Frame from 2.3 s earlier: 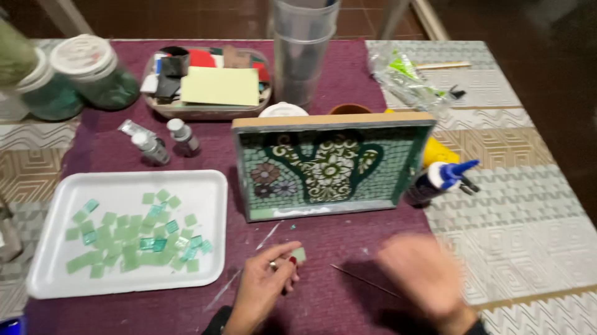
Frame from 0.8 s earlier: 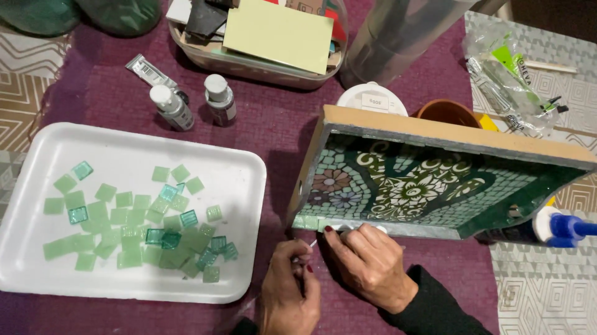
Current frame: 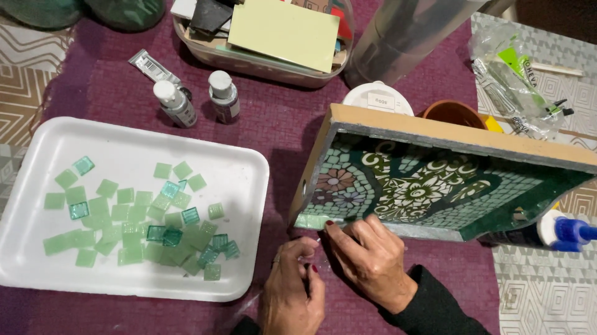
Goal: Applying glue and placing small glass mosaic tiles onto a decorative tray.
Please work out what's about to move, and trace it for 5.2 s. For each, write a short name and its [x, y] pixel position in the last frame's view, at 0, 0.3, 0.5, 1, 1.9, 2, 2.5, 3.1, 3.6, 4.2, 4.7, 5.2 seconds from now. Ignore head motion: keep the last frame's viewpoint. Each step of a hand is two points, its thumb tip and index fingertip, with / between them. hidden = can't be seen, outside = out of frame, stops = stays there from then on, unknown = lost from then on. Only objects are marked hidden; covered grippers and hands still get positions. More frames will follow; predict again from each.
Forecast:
left hand: [310, 273]/[310, 245] [311, 274]/[310, 252] [309, 274]/[309, 248] [312, 274]/[307, 237] [307, 262]/[320, 233] [302, 262]/[316, 237] [306, 263]/[316, 235] [208, 226]/[207, 208] [186, 219]/[186, 200] [211, 243]/[210, 225] [185, 244]/[189, 230] [226, 249]/[226, 243]
right hand: [330, 234]/[327, 222] [332, 238]/[329, 231] [335, 242]/[328, 232] [327, 243]/[329, 233] [333, 240]/[327, 224] [333, 237]/[328, 223] [332, 240]/[325, 223] [336, 240]/[333, 224] [339, 243]/[340, 232] [335, 249]/[335, 240] [333, 252]/[335, 241] [359, 270]/[357, 266]

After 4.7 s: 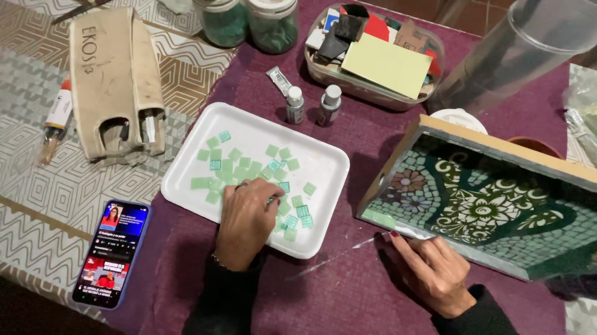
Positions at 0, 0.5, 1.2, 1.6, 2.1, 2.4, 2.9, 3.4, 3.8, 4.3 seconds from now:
pale green glass tile: hidden [291, 213] [389, 244] [405, 222] [401, 219] [400, 219] [399, 219] [401, 219] [397, 223] [397, 224]
left hand: [277, 204]/[281, 195] [307, 213]/[309, 208] [371, 253]/[383, 243] [364, 251]/[370, 229] [363, 252]/[369, 228] [364, 253]/[371, 228] [364, 251]/[371, 227] [372, 249]/[376, 226] [370, 250]/[382, 224] [378, 253]/[390, 228]
right hand: [390, 243]/[395, 230] [413, 260]/[412, 252] [398, 262]/[396, 250] [407, 238]/[408, 226] [403, 233]/[404, 219] [401, 235]/[402, 220] [399, 236]/[400, 220] [411, 241]/[410, 224] [399, 239]/[400, 222] [400, 236]/[400, 223]

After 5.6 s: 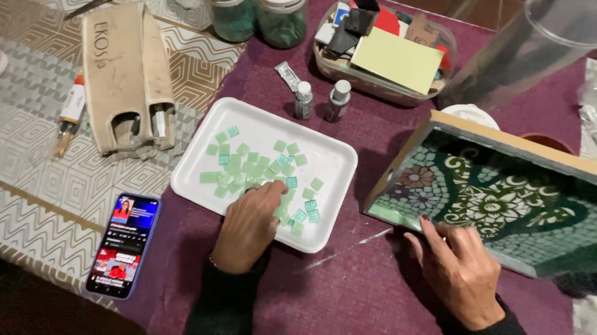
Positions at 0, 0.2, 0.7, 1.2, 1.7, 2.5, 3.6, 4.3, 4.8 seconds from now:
pale green glass tile: hidden hidden [371, 282] [433, 233] [419, 231] [417, 227] stops
left hand: [266, 216]/[282, 193] [279, 209]/[284, 202] [368, 278]/[377, 275] [381, 253]/[388, 233] [378, 257]/[388, 241] [397, 278]/[404, 264] [388, 266]/[407, 245] [395, 262]/[413, 232] [269, 201]/[274, 193]
right hand: [415, 232]/[425, 217] [440, 241]/[443, 224] [390, 293]/[386, 282] [444, 244]/[446, 231] [429, 235]/[428, 230] [428, 235]/[428, 226] [424, 236]/[422, 218] [425, 236]/[421, 222] [419, 229]/[417, 228]

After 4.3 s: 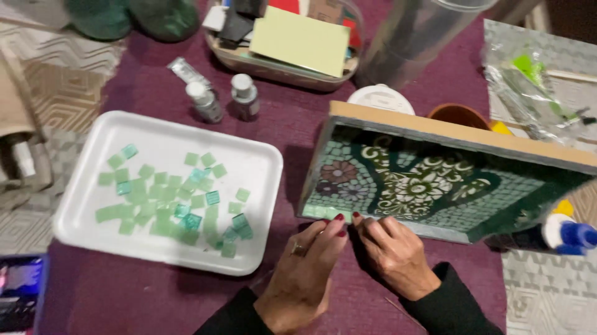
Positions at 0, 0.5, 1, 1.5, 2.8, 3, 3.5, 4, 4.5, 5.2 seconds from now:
pale green glass tile: hidden hidden hidden [336, 268] [369, 221] [368, 221] [366, 219] [367, 219] [372, 221] [366, 220]
left hand: [333, 267]/[343, 234] [179, 232]/[184, 220] [203, 232]/[201, 214] [334, 273]/[339, 263] [346, 253]/[328, 213] [345, 253]/[329, 214] [345, 253]/[331, 215] [347, 256]/[334, 215] [344, 254]/[330, 213] [348, 255]/[334, 215]
right hand: [360, 230]/[353, 217] [353, 224]/[351, 223] [360, 233]/[352, 214] [356, 310]/[366, 320] [373, 233]/[371, 223] [371, 232]/[370, 222] [370, 231]/[369, 220] [371, 231]/[369, 219] [372, 232]/[392, 226] [372, 243]/[378, 246]

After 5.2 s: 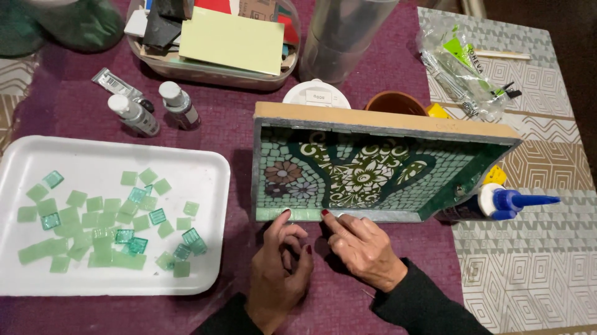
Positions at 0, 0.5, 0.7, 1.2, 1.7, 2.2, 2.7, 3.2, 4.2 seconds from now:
pale green glass tile: [182, 269] [182, 269] [182, 269] [182, 269] [182, 269] [228, 264] [274, 260] [320, 255] [340, 217]
left hand: [308, 252]/[288, 215] [310, 252]/[294, 215] [312, 254]/[294, 215] [298, 267]/[300, 242] [150, 248]/[164, 236] [182, 269]/[175, 260] [203, 271]/[197, 263] [315, 251]/[322, 251] [317, 244]/[318, 228]
right hand: [330, 236]/[335, 239] [329, 234]/[339, 243] [329, 235]/[338, 242] [331, 234]/[339, 239] [328, 234]/[339, 244] [323, 232]/[335, 241] [315, 295]/[302, 289] [331, 270]/[326, 261] [345, 224]/[342, 217]

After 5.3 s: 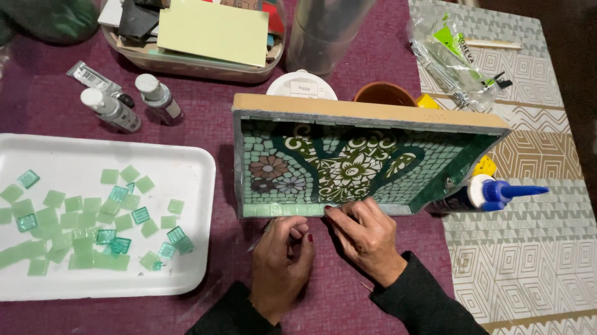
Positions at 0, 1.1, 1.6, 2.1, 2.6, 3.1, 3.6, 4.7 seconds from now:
left hand: [307, 241]/[306, 221] [308, 241]/[305, 216] [299, 237]/[307, 204] [297, 237]/[308, 206] [291, 230]/[293, 201] [286, 241]/[295, 204] [286, 232]/[290, 201] [290, 221]/[284, 201]
right hand: [331, 216]/[327, 209] [332, 222]/[325, 205] [332, 216]/[327, 205] [330, 221]/[325, 206] [331, 219]/[327, 206] [327, 221]/[320, 210] [324, 222]/[315, 209] [330, 219]/[326, 206]

